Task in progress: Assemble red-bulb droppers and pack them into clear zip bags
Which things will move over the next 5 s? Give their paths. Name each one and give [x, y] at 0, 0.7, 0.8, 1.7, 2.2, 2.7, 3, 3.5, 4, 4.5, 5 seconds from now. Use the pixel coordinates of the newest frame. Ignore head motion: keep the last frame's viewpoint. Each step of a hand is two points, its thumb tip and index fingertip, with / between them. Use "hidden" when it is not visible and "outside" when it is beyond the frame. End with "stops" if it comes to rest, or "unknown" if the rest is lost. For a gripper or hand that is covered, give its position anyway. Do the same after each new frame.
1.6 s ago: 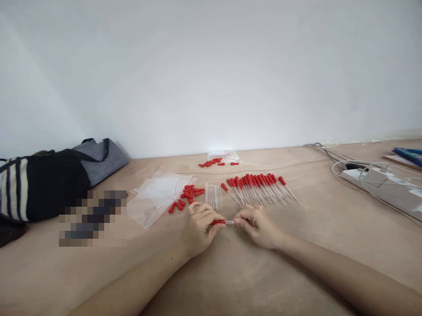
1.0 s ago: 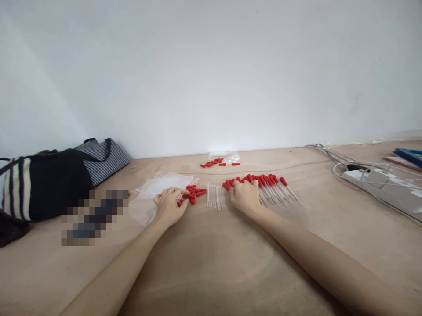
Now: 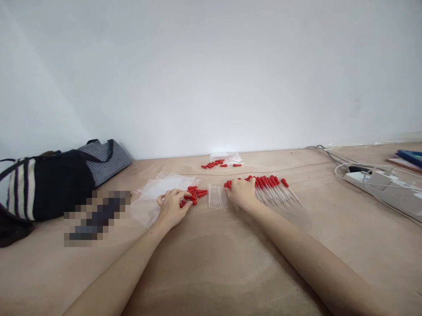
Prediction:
red rubber bulb: [187, 200] [193, 201] [196, 200] [217, 221] [217, 217] [221, 218] [220, 221] [220, 225] [222, 227] [224, 223] [224, 206]
clear glass dropper tube: hidden hidden [228, 203] [244, 220] [245, 219] [238, 219] [238, 221] [238, 223] [239, 225] [239, 223] [240, 213]
left hand: [190, 201]/[191, 198] [194, 201]/[198, 201] [196, 200]/[199, 200] [221, 227]/[223, 222] [220, 220]/[221, 219] [224, 220]/[224, 220] [224, 223]/[226, 220] [226, 225]/[229, 222] [230, 228]/[233, 225] [229, 227]/[230, 225] [219, 216]/[216, 198]
right hand: [228, 188]/[233, 192] [227, 195]/[227, 196] [231, 193]/[232, 196] [253, 222]/[248, 225] [247, 216]/[248, 221] [242, 220]/[236, 222] [242, 223]/[234, 223] [248, 223]/[236, 222] [243, 225]/[235, 228] [242, 221]/[237, 227] [243, 214]/[245, 220]

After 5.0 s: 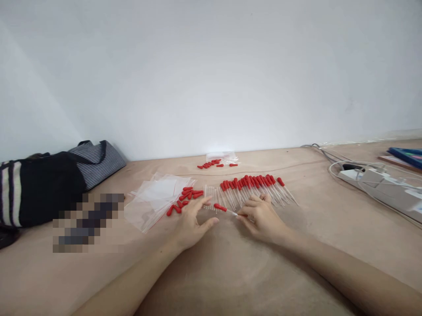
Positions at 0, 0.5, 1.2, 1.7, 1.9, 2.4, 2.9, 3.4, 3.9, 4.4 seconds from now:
red rubber bulb: hidden [183, 203] [199, 210] [213, 215] [214, 216] [213, 216] [214, 217] [215, 222] [217, 223] [220, 223]
clear glass dropper tube: hidden hidden [218, 201] [236, 207] [235, 212] [231, 217] [230, 216] [231, 219] stops
left hand: [214, 218]/[212, 199] [188, 203]/[189, 200] [190, 200]/[193, 200] [214, 220]/[219, 213] [217, 219]/[220, 216] [217, 218]/[221, 216] [217, 218]/[221, 217] [221, 222]/[223, 225] [222, 224]/[223, 227] [224, 223]/[226, 226]
right hand: [239, 215]/[241, 221] [233, 191]/[233, 192] [222, 197]/[223, 196] [246, 208]/[236, 206] [244, 216]/[237, 218] [239, 221]/[231, 221] [239, 220]/[228, 217] [243, 219]/[231, 222] [236, 220]/[230, 226] [235, 220]/[231, 228]

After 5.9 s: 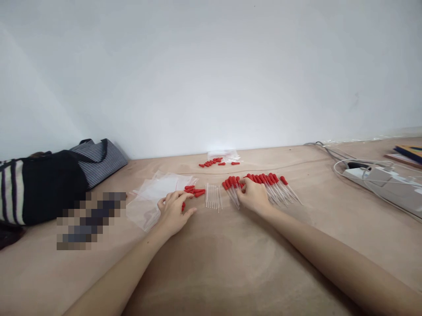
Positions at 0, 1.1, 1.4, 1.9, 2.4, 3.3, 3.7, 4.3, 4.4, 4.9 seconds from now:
red rubber bulb: hidden [180, 205] [182, 203] [225, 229] [224, 219] [221, 221] [222, 224] [222, 219] [222, 222] [218, 214]
clear glass dropper tube: hidden [223, 201] [228, 198] [251, 209] [243, 219] [239, 221] [239, 222] [239, 219] [239, 221] [234, 218]
left hand: [193, 207]/[193, 198] [182, 210]/[185, 206] [184, 201]/[189, 200] [226, 236]/[228, 232] [224, 223]/[227, 220] [227, 223]/[228, 220] [226, 226]/[227, 222] [228, 226]/[227, 216] [226, 224]/[225, 223] [220, 218]/[218, 208]
right hand: [239, 189]/[239, 185] [221, 192]/[222, 192] [224, 186]/[227, 192] [253, 214]/[245, 212] [247, 223]/[237, 219] [242, 227]/[230, 222] [249, 222]/[232, 220] [240, 220]/[231, 218] [242, 220]/[230, 219] [236, 217]/[234, 220]

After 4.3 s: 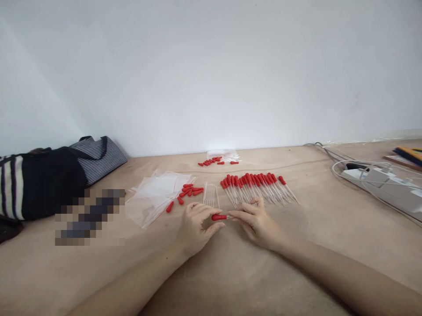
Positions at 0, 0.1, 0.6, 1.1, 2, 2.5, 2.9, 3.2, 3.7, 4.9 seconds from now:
red rubber bulb: [219, 217] [218, 219] [215, 212] [219, 185] stops
clear glass dropper tube: [236, 218] [236, 219] [231, 216] hidden hidden [225, 198] stops
red rubber bulb: [180, 200] [180, 200] [180, 200] [180, 200] [188, 197] [215, 220] [215, 215] [215, 216] [217, 221] [217, 221]
clear glass dropper tube: hidden hidden hidden hidden [214, 197] [240, 205] [233, 216] [232, 219] stops
left hand: [225, 224]/[224, 214] [223, 222]/[222, 221] [218, 216]/[216, 207] [185, 203]/[181, 202] [188, 201]/[192, 195] [216, 222]/[219, 224] [218, 219]/[219, 218] [218, 219]/[220, 218] [220, 224]/[221, 224] [222, 222]/[222, 223]
right hand: [237, 218]/[228, 216] [239, 219]/[227, 217] [233, 215]/[231, 218] [222, 192]/[223, 188] [221, 194]/[220, 196] [252, 207]/[241, 206] [241, 220]/[228, 215] [238, 221]/[231, 224] [243, 221]/[230, 224] [234, 221]/[229, 224]

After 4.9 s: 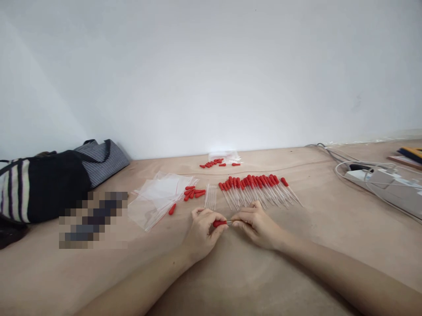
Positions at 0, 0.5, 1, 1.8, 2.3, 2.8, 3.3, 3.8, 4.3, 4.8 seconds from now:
red rubber bulb: [220, 224] [220, 208] [222, 186] hidden hidden hidden hidden hidden hidden hidden
red rubber bulb: [172, 209] [172, 209] [171, 208] [192, 207] [194, 207] [214, 222] [218, 220] [220, 219] [220, 223] [222, 230]
clear glass dropper tube: hidden hidden hidden [211, 200] [220, 192] [245, 209] [242, 217] [238, 219] [236, 222] [237, 227]
left hand: [225, 225]/[225, 225] [208, 215]/[206, 197] [175, 209]/[169, 206] [192, 210]/[195, 210] [199, 211]/[198, 211] [216, 226]/[223, 221] [217, 223]/[219, 219] [224, 222]/[224, 220] [224, 223]/[227, 224] [228, 231]/[229, 234]
right hand: [236, 223]/[232, 227] [237, 216]/[239, 222] [226, 193]/[230, 198] [214, 195]/[215, 197] [221, 189]/[224, 195] [249, 214]/[245, 216] [248, 218]/[242, 221] [242, 222]/[240, 225] [247, 221]/[235, 224] [244, 225]/[235, 230]

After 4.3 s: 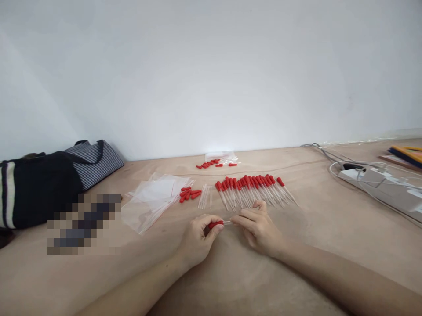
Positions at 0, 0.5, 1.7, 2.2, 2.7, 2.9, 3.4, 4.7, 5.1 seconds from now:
red rubber bulb: [216, 225] [218, 232] [227, 183] hidden hidden hidden hidden hidden hidden
red rubber bulb: hidden hidden [183, 197] [189, 197] [201, 204] [207, 214] [210, 222] [213, 217] [216, 224]
clear glass dropper tube: hidden [210, 197] [210, 197] [210, 199] [223, 196] [229, 195] [237, 224] [230, 220] [231, 221]
left hand: [221, 225]/[223, 225] [224, 233]/[226, 235] [183, 200]/[185, 195] [191, 197]/[191, 196] [199, 207]/[201, 206] [203, 216]/[205, 217] [214, 223]/[217, 223] [216, 218]/[219, 220] [219, 224]/[221, 227]
right hand: [244, 223]/[232, 226] [241, 227]/[232, 232] [227, 189]/[230, 195] [212, 194]/[216, 197] [216, 191]/[214, 196] [231, 198]/[233, 200] [242, 227]/[245, 225] [235, 221]/[226, 221] [242, 221]/[230, 222]

